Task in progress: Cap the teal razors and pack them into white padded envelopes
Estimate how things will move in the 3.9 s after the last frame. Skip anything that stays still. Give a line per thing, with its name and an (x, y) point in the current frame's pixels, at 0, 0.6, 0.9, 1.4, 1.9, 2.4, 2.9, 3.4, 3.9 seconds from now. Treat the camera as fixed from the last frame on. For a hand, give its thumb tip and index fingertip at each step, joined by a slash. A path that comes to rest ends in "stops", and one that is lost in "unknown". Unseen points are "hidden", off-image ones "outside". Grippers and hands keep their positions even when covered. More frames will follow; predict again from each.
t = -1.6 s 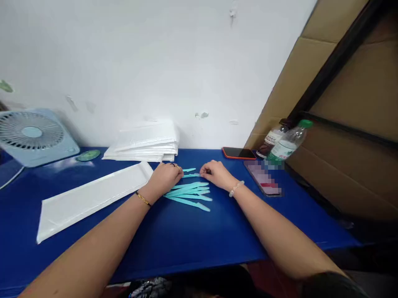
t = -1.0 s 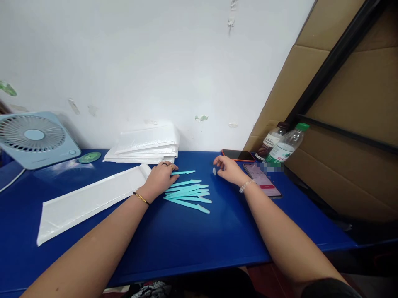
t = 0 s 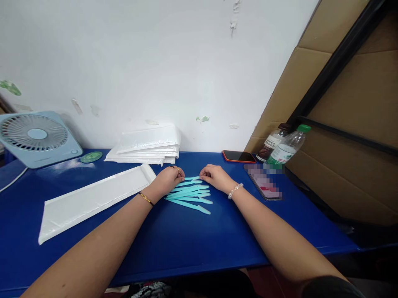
white padded envelope: (97, 199) (97, 199) (97, 199) (97, 199) (97, 199) (95, 201) (162, 188) (163, 188) (159, 187)
bunch of teal razors: (189, 195) (191, 192) (193, 191) (191, 182) (208, 186) (220, 169) (215, 169) (213, 167) (223, 163)
left hand: (184, 178)/(183, 180) (183, 196)/(185, 193) (186, 194)/(189, 188) (208, 185)/(201, 194) unknown
right hand: (202, 177)/(201, 178) (200, 197)/(195, 192) (199, 194)/(195, 188) (197, 175)/(187, 173) (199, 186)/(200, 192) (212, 157)/(212, 162) (227, 149)/(224, 161) (224, 152)/(219, 162) (229, 149)/(224, 159)

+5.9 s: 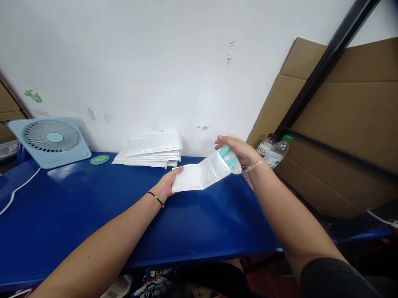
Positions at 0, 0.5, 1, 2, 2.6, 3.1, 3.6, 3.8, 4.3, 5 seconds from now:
white padded envelope: (205, 173) (199, 185) (211, 192) (266, 207) (235, 212) (210, 218) (208, 215) (209, 198) (210, 161) (206, 164)
bunch of teal razors: (228, 157) (226, 183) (232, 212) hidden hidden hidden hidden hidden hidden hidden
left hand: (184, 169)/(188, 171) (181, 175)/(179, 166) (210, 232)/(212, 212) (220, 142)/(216, 145) (209, 207)/(206, 208) (192, 242)/(191, 249) (191, 235)/(190, 235) (187, 223)/(186, 213) (188, 227)/(189, 212) (188, 228)/(188, 212)
right hand: (218, 138)/(218, 143) (220, 169)/(221, 170) (237, 203)/(237, 200) (267, 150)/(265, 153) (257, 211)/(250, 208) (225, 250)/(222, 244) (217, 248)/(215, 248) (229, 205)/(222, 204) (230, 160)/(229, 159) (180, 145)/(183, 147)

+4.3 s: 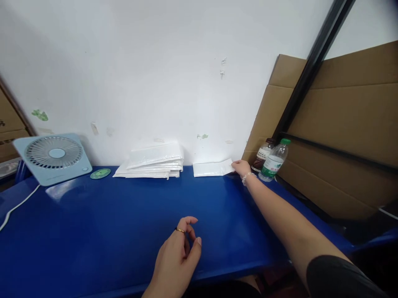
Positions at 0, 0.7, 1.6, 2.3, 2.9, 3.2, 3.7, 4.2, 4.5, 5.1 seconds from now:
white padded envelope: (213, 168) (203, 168) stops
white padded envelope: (154, 154) (155, 153) (173, 195) (176, 183) (169, 172) (182, 151) (177, 153) (128, 201) stops
bunch of teal razors: hidden hidden hidden (218, 203) (214, 205) (209, 205) (199, 212) (210, 217) stops
teal razor: hidden hidden hidden hidden hidden hidden hidden hidden (204, 201) (197, 192)
left hand: (197, 238)/(195, 222) (196, 240)/(195, 222) (164, 184)/(175, 180) (163, 174)/(163, 170) (158, 157)/(156, 147) (184, 147)/(178, 129) (181, 167)/(178, 147) (191, 194)/(189, 190) (199, 202)/(199, 202) (192, 192)/(190, 193)
right hand: (232, 166)/(231, 165) (182, 153)/(185, 156) (200, 194)/(204, 191) (213, 196)/(218, 196) (207, 212)/(197, 192) (206, 209)/(197, 193) (205, 209)/(196, 194) (221, 189)/(219, 189) (212, 198)/(212, 199) (219, 191)/(221, 190)

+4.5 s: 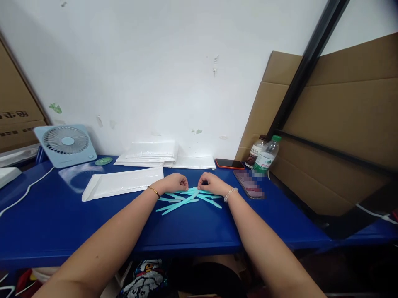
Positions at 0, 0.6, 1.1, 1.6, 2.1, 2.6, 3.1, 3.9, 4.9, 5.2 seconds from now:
teal razor: (192, 190) (186, 182) (189, 179) (189, 179) (189, 179) hidden hidden hidden hidden hidden
teal razor: hidden hidden (200, 193) (201, 187) (194, 183) (190, 182) (186, 181) hidden hidden hidden
teal razor: hidden hidden hidden hidden (208, 195) (208, 195) (208, 195) (190, 179) hidden hidden
teal razor: hidden hidden hidden hidden hidden hidden (207, 197) (207, 197) (198, 184) (198, 182)
clear razor cap: hidden (206, 181) (194, 174) (194, 174) (194, 174) (194, 174) (194, 174) hidden hidden hidden
left hand: (186, 190)/(186, 191) (181, 181)/(180, 182) (189, 178)/(189, 179) (199, 191)/(196, 189) (183, 183)/(184, 184) (183, 183)/(184, 182) (177, 181)/(182, 181) (184, 178)/(184, 180) (193, 180)/(192, 183) (192, 179)/(192, 183)
right hand: (199, 188)/(199, 188) (207, 182)/(209, 182) (210, 191)/(211, 191) (208, 187)/(207, 185) (206, 187)/(209, 186) (203, 177)/(197, 172) (215, 190)/(215, 187) (208, 183)/(210, 182) (206, 186)/(206, 186) (207, 185)/(207, 184)

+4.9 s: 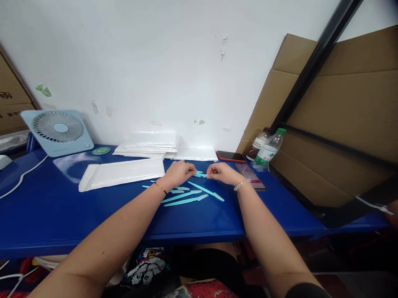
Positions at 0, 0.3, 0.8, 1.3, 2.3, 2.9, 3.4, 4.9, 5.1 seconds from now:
teal razor: (200, 175) (201, 174) (192, 174) hidden hidden hidden hidden hidden hidden
teal razor: (206, 191) (206, 191) (206, 191) (201, 181) (191, 176) hidden hidden hidden hidden
teal razor: (177, 188) (177, 188) (177, 188) (177, 188) (176, 188) (193, 171) hidden hidden hidden
teal razor: (181, 196) (181, 196) (181, 196) (181, 196) (181, 196) (181, 196) (181, 196) (194, 172) hidden
left hand: (196, 172)/(195, 174) (195, 171)/(194, 174) (186, 171)/(186, 169) (199, 175)/(199, 174) (177, 190)/(178, 187) (190, 175)/(187, 176) (167, 196)/(170, 192) (187, 176)/(188, 174) (189, 176)/(189, 171)
right hand: (208, 178)/(209, 177) (210, 176)/(210, 176) (214, 176)/(216, 176) (210, 185)/(211, 183) (207, 176)/(207, 177) (206, 170)/(208, 171) (205, 172)/(204, 172) (210, 174)/(212, 173) (205, 197)/(204, 190)

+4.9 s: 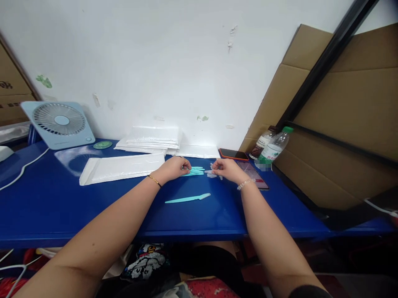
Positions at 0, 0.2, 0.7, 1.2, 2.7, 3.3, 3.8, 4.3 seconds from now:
teal razor: (188, 199) (187, 199) (196, 174) hidden hidden hidden hidden hidden
teal razor: hidden hidden hidden hidden (197, 169) (189, 191) stops
teal razor: hidden hidden hidden hidden hidden (193, 179) (196, 172) (198, 168)
clear razor cap: hidden hidden hidden hidden (206, 166) (205, 193) stops
left hand: (189, 172)/(190, 171) (190, 173)/(191, 168) (192, 176)/(190, 180) (196, 178)/(196, 166) (195, 172)/(191, 173) (189, 181)/(189, 179) (189, 176)/(189, 177) (193, 173)/(191, 172)
right hand: (212, 171)/(214, 171) (207, 195)/(205, 188) (209, 177)/(211, 177) (224, 173)/(221, 173) (208, 163)/(208, 166) (218, 177)/(216, 176) (214, 166)/(212, 166) (210, 162)/(212, 167)

